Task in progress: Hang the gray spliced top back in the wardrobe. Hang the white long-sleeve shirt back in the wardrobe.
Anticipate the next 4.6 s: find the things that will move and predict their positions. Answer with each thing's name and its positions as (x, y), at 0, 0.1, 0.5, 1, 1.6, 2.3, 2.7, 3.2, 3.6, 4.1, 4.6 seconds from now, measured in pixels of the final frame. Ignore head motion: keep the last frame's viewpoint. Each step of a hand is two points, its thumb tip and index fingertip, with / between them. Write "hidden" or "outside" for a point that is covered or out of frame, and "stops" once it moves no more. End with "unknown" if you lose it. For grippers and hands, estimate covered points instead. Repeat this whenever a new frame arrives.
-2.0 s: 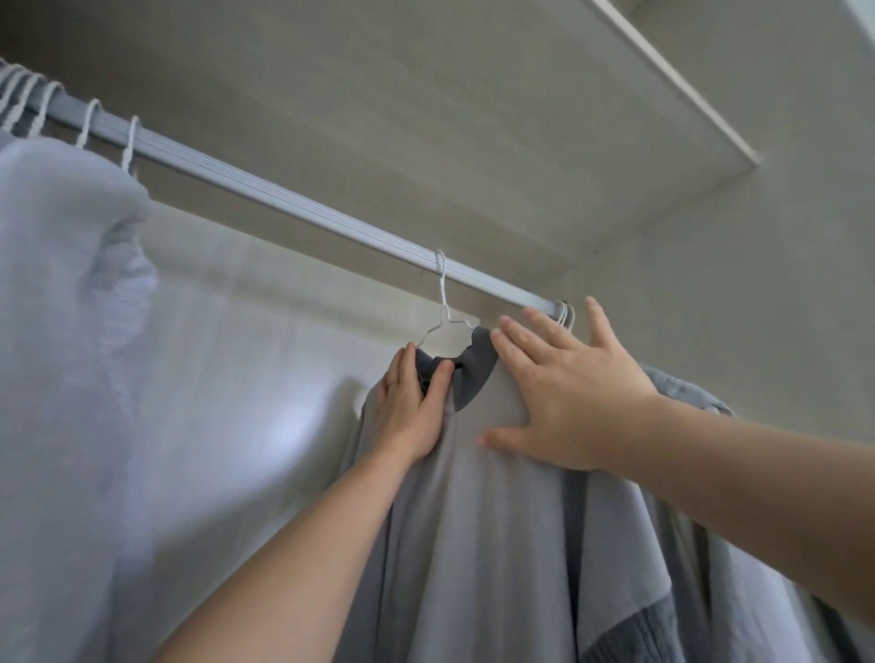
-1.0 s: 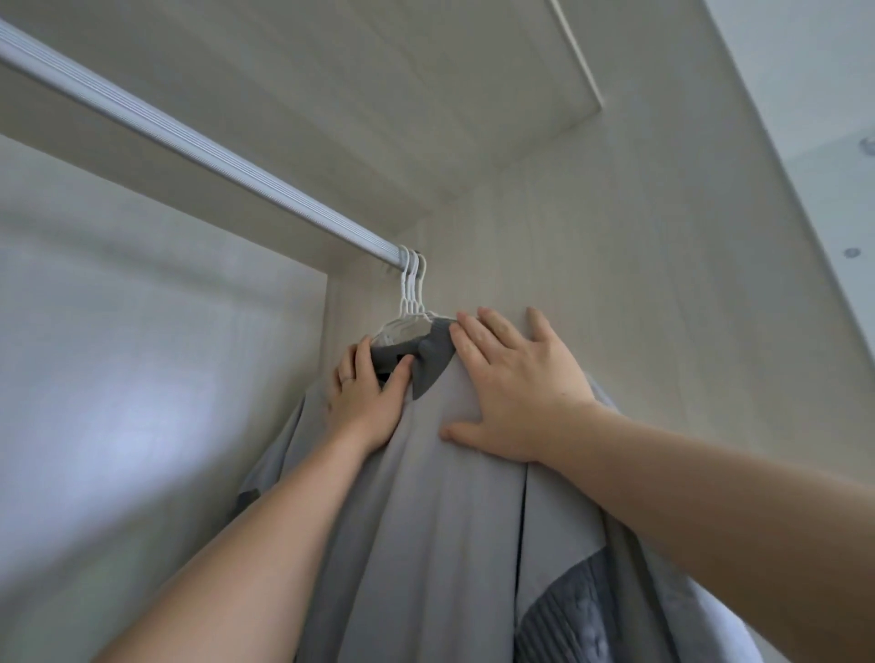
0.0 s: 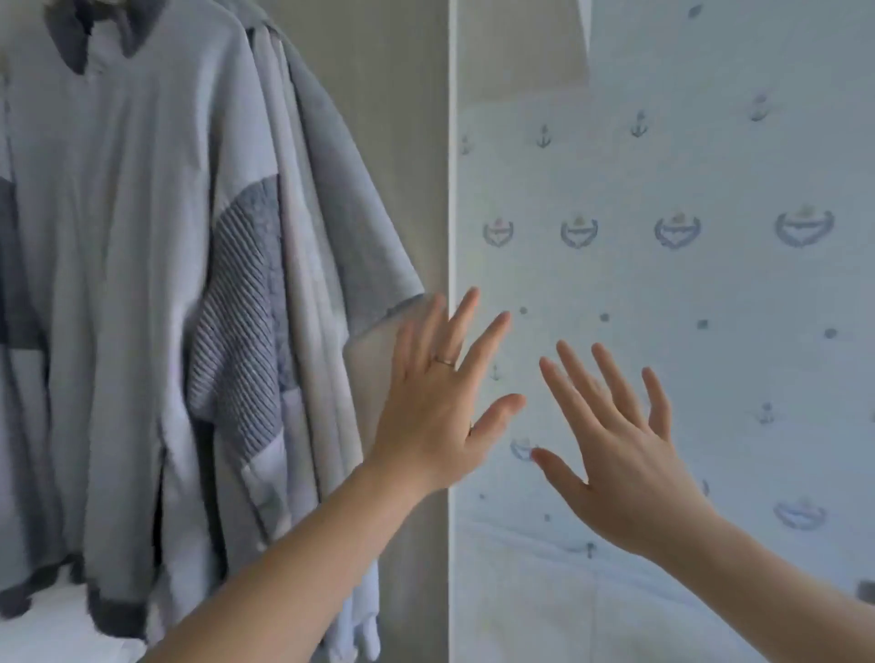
left hand: (518, 389)/(503, 313) (588, 468)/(572, 391) outside outside outside outside outside outside outside outside outside
right hand: (534, 448)/(547, 358) (610, 524)/(621, 431) outside outside outside outside outside outside outside outside outside

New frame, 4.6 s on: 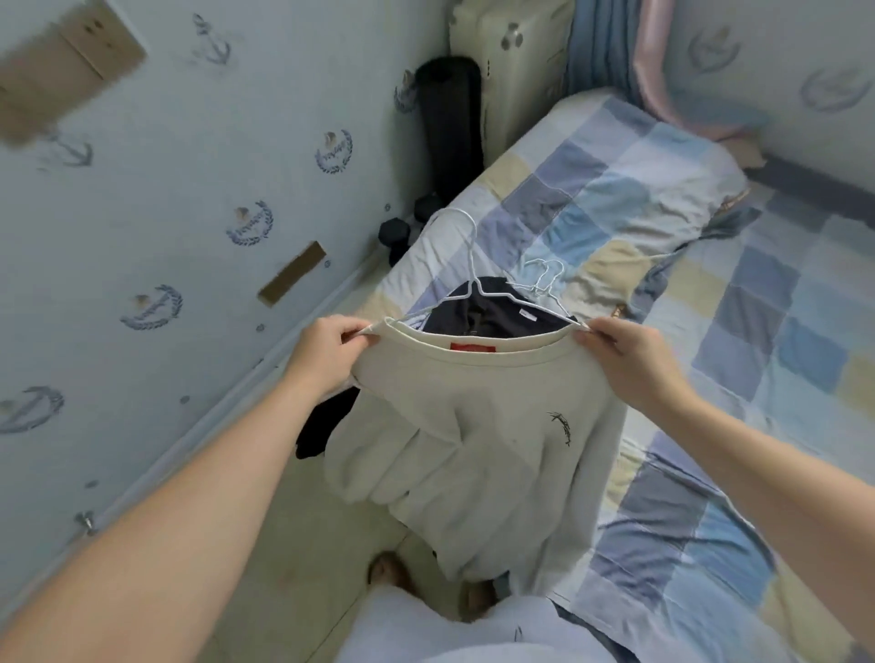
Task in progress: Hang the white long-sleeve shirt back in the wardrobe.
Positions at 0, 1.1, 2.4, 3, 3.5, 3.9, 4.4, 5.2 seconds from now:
white long-sleeve shirt on a hanger: (479, 458) outside hidden hidden hidden hidden hidden hidden
left hand: (371, 337)/(379, 332) outside unknown
right hand: (577, 336)/(584, 351) outside unknown

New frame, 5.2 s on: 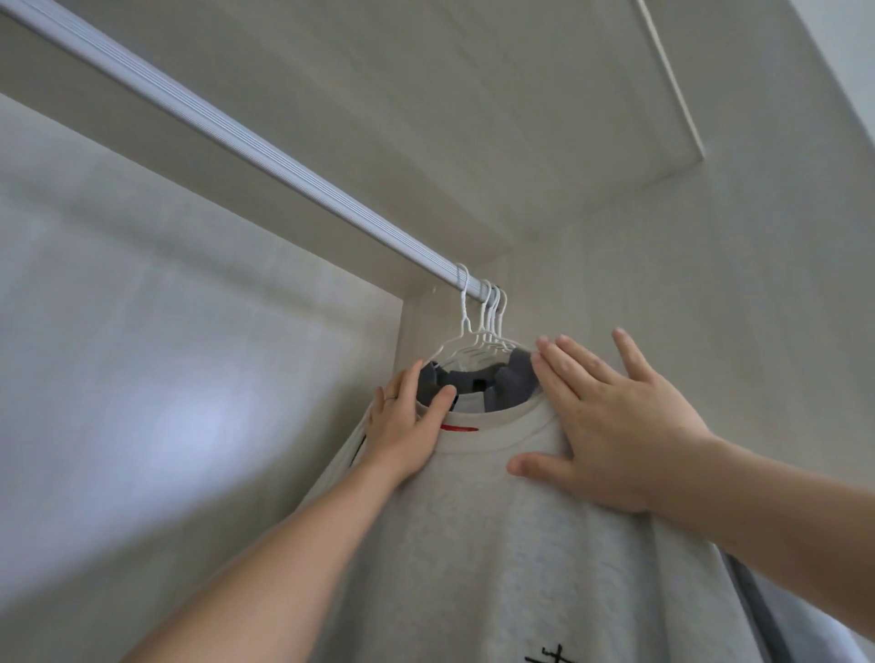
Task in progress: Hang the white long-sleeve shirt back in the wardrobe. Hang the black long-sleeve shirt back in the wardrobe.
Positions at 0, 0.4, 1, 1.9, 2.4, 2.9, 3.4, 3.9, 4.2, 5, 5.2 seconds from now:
white long-sleeve shirt on a hanger: (499, 574) (515, 575) outside stops
left hand: (448, 386)/(422, 358) (468, 396)/(446, 366) (626, 458)/(564, 377) unknown
right hand: (511, 454)/(533, 341) (519, 456)/(549, 349) (734, 577)/(719, 419) unknown

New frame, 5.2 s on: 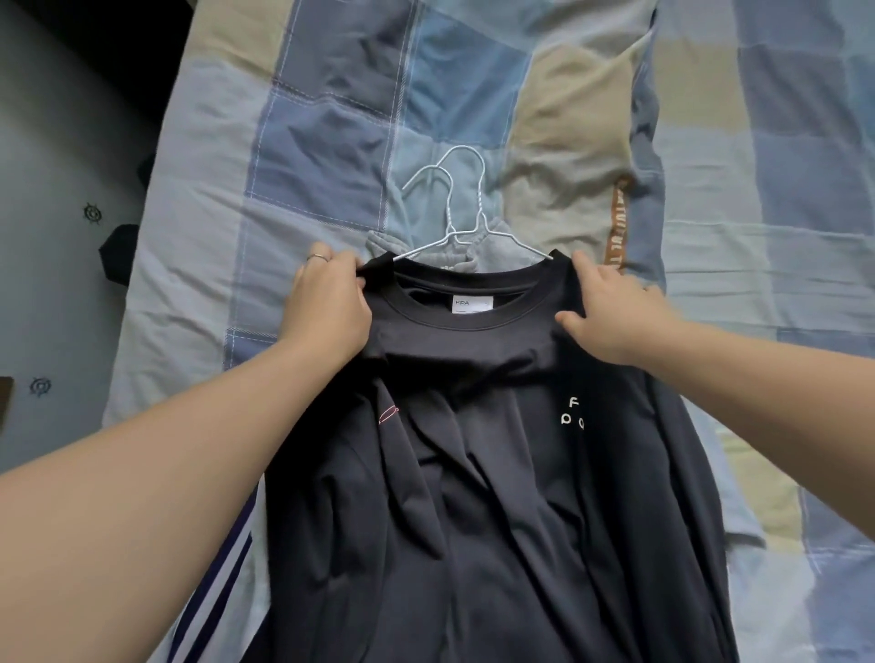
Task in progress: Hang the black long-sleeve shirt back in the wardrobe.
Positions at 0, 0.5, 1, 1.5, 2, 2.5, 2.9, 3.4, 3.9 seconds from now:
black long-sleeve shirt on a hanger: (485, 485) (503, 578) outside hidden hidden hidden hidden hidden hidden
left hand: (351, 276)/(353, 276) (297, 318)/(316, 316) unknown
right hand: (556, 310)/(578, 253) (690, 317)/(673, 325) unknown

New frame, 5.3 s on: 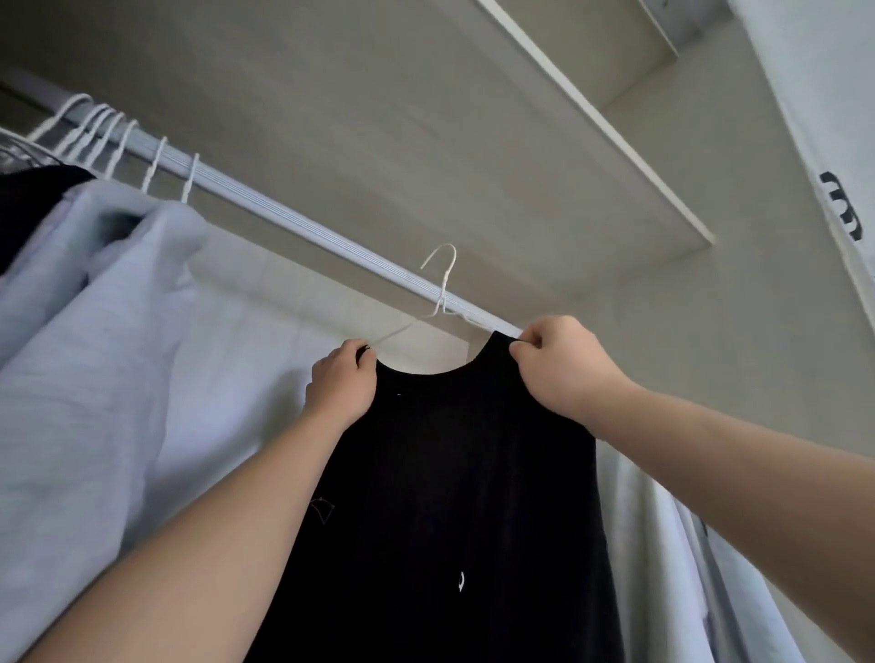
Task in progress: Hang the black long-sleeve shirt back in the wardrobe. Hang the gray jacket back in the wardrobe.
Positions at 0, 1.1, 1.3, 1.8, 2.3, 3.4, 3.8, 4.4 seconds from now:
black long-sleeve shirt on a hanger: (444, 533) (453, 531) (465, 537) (530, 550) (547, 565) outside hidden hidden
left hand: (364, 348)/(366, 344) (402, 384)/(390, 363) (417, 390)/(402, 366) (491, 413)/(473, 396) (507, 424)/(485, 402) unknown
right hand: (522, 339)/(521, 358) (460, 415)/(474, 357) (468, 437)/(487, 352) (540, 468)/(556, 386) (558, 467)/(573, 392) unknown

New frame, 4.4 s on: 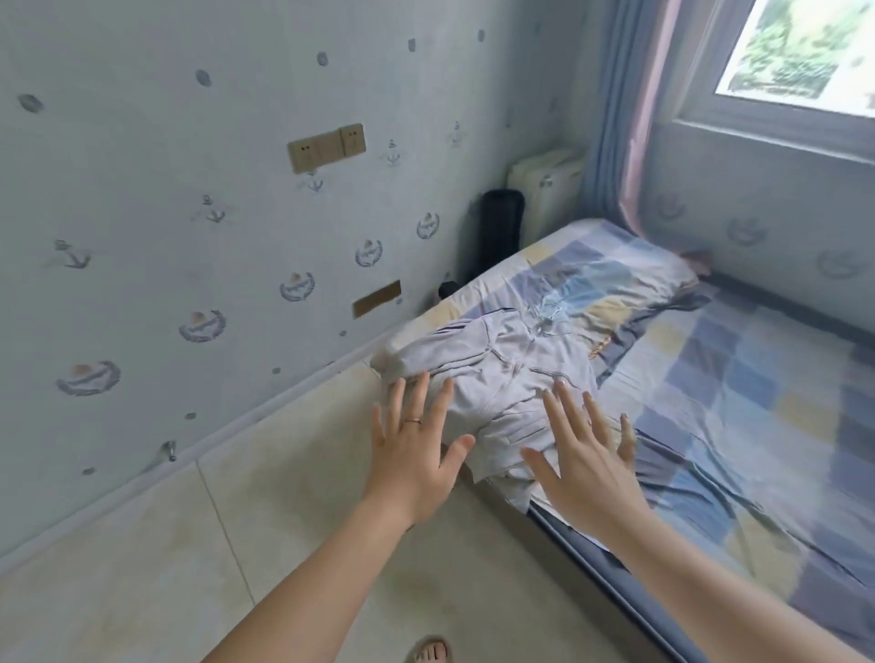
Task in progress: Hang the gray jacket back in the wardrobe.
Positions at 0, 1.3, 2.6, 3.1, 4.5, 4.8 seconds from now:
gray zip jacket on a hanger: (499, 383) (499, 383) (513, 386) (520, 365) (385, 467) (378, 528)
left hand: (466, 432)/(446, 377) (531, 301)/(527, 288) (514, 308)/(511, 310) (505, 292)/(500, 296) (291, 427)/(283, 436) (251, 500)/(243, 512)
right hand: (529, 443)/(548, 384) (575, 310)/(595, 303) (571, 332)/(574, 337) (581, 312)/(584, 314) (434, 379)/(433, 385) (418, 426)/(418, 433)

